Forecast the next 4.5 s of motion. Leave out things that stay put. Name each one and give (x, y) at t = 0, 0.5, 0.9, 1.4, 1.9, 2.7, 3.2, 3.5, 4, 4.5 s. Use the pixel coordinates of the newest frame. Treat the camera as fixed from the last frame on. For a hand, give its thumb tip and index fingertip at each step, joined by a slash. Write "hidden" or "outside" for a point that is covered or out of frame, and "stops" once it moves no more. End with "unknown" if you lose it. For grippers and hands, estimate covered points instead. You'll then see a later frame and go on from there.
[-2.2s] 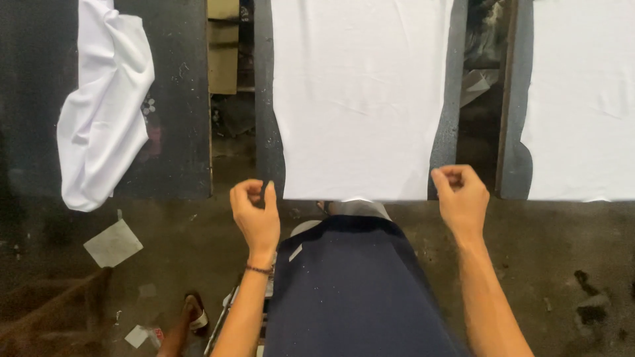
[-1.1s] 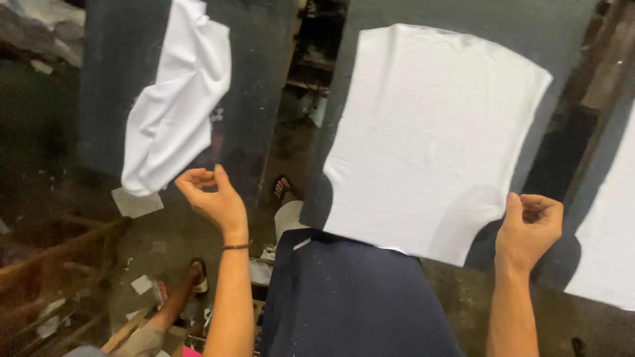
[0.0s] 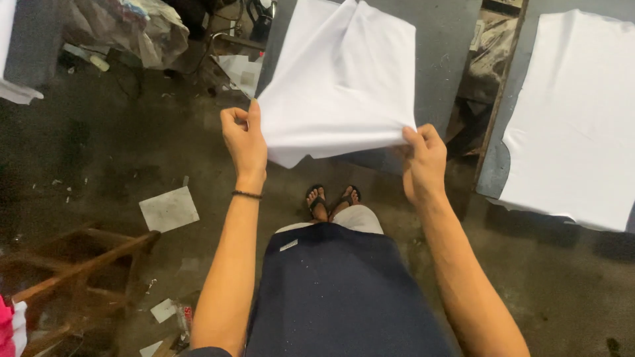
white shirt panel: (342, 84) (341, 125) (335, 146) (385, 148) outside outside outside (378, 34) (374, 72) (369, 76)
left hand: (252, 106)/(246, 120) (285, 178)/(287, 182) (262, 174)/(261, 183) (231, 154)/(259, 118) outside outside (313, 56)/(307, 63) (297, 104)/(292, 112) (289, 153)/(284, 160) (267, 156)/(259, 154)
right hand: (404, 127)/(413, 141) (332, 220)/(336, 198) (370, 246)/(365, 236) (580, 182)/(598, 154) outside (462, 14)/(457, 22) (433, 87)/(432, 93) (417, 138)/(415, 144) (410, 184)/(409, 188) (412, 192)/(418, 199)

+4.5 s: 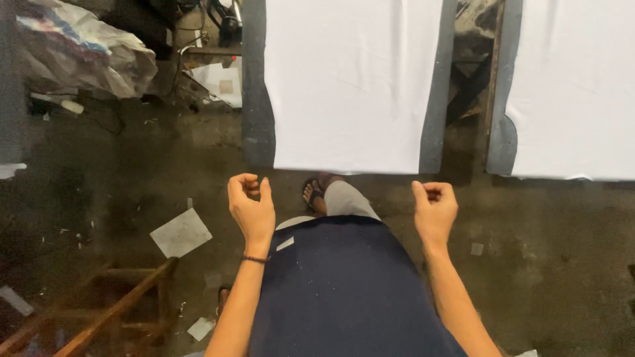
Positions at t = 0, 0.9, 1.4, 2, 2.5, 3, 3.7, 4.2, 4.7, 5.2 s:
white shirt panel: (349, 69) (349, 69) (350, 77) (359, 75) (388, 61) stops
left hand: (263, 180)/(255, 180) (237, 75)/(222, 74) outside outside (114, 116)/(103, 108) outside outside outside outside outside
right hand: (418, 183)/(425, 188) (449, 94)/(466, 92) outside outside (406, 2)/outside outside outside outside outside outside

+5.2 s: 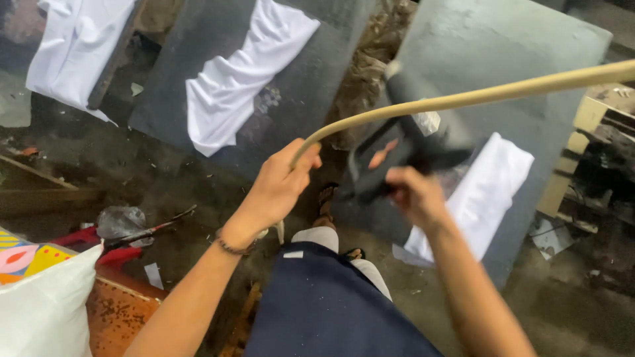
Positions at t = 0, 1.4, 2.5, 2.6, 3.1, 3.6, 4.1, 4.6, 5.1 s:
white shirt panel: (481, 193) (481, 193) (481, 193) (481, 193) (481, 193) (465, 220) (446, 234) (458, 283) (480, 200)
black heat gun: (412, 144) outside outside outside hidden hidden hidden hidden hidden
beige power cable: (446, 101) outside outside hidden hidden hidden hidden hidden hidden
left hand: (311, 150)/(319, 170) outside/(626, 71) outside/(577, 3) (574, 21)/(541, 37) (358, 218)/(314, 238) (441, 286)/(427, 278) (387, 256)/(385, 259) (413, 289)/(409, 308) (502, 96)/(467, 126)
right hand: (387, 160)/(387, 153) outside outside outside (508, 272)/(500, 258) (438, 280)/(431, 264) (462, 303)/(461, 288) (497, 350)/(499, 354) outside

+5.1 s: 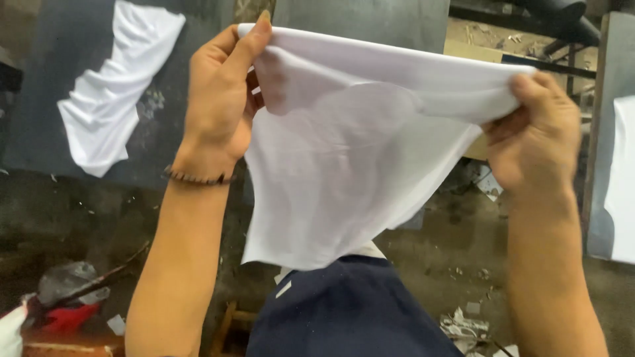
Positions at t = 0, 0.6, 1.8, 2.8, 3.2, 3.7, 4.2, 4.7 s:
white shirt panel: (352, 144) outside (365, 52) (344, 139) (344, 143) (346, 128) (347, 121) (347, 119)
left hand: (269, 21)/(256, 58) outside (292, 114)/(288, 119) (271, 214)/(268, 216) (266, 221)/(262, 218) (286, 138)/(270, 139) (280, 137)/(259, 131) (282, 52)/(280, 42)
right hand: (513, 83)/(529, 87) outside (411, 135)/(410, 137) (391, 234)/(391, 236) (379, 242)/(382, 242) (402, 169)/(412, 177) (408, 168)/(425, 168) (434, 86)/(434, 76)

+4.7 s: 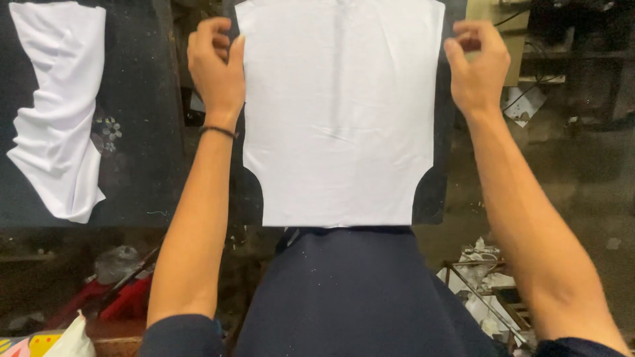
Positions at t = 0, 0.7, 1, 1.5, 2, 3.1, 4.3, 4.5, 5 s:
white shirt panel: (339, 111) (349, 108) (369, 105) (359, 115) stops
white shirt panel: (60, 111) (60, 111) (60, 111) (63, 118) (24, 161) outside outside outside (56, 40)
left hand: (238, 37)/(231, 26) (244, 15)/(234, 13) (101, 122)/(77, 117) outside outside outside outside outside outside
right hand: (452, 43)/(453, 29) (459, 7)/(469, 2) (449, 13)/(453, 28) (72, 192)/(107, 186) (51, 226)/(64, 235) outside (99, 49)/(116, 54) (81, 96)/(108, 90) (118, 162)/(127, 166)

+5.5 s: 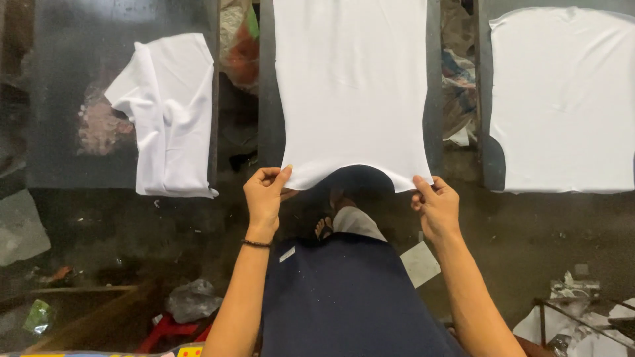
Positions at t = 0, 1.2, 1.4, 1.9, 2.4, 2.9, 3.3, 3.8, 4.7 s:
white shirt panel: (352, 79) (354, 100) (352, 99) (353, 110) stops
white shirt panel: (169, 114) (169, 114) (169, 114) (169, 114) (169, 114) (186, 122) (169, 127) (163, 135) (70, 67)
left hand: (289, 166)/(283, 172) (290, 113)/(283, 119) (293, 112)/(285, 113) (249, 111)/(239, 109) (146, 166)/(132, 166) (154, 194)/(157, 192) (88, 185)/(107, 179) (62, 186)/(99, 191) outside
right hand: (415, 177)/(417, 182) (420, 119)/(428, 123) (420, 117)/(427, 122) (442, 117)/(455, 109) (365, 105)/(368, 116) (164, 197)/(196, 183) (160, 199)/(173, 193) (217, 193)/(217, 198) outside

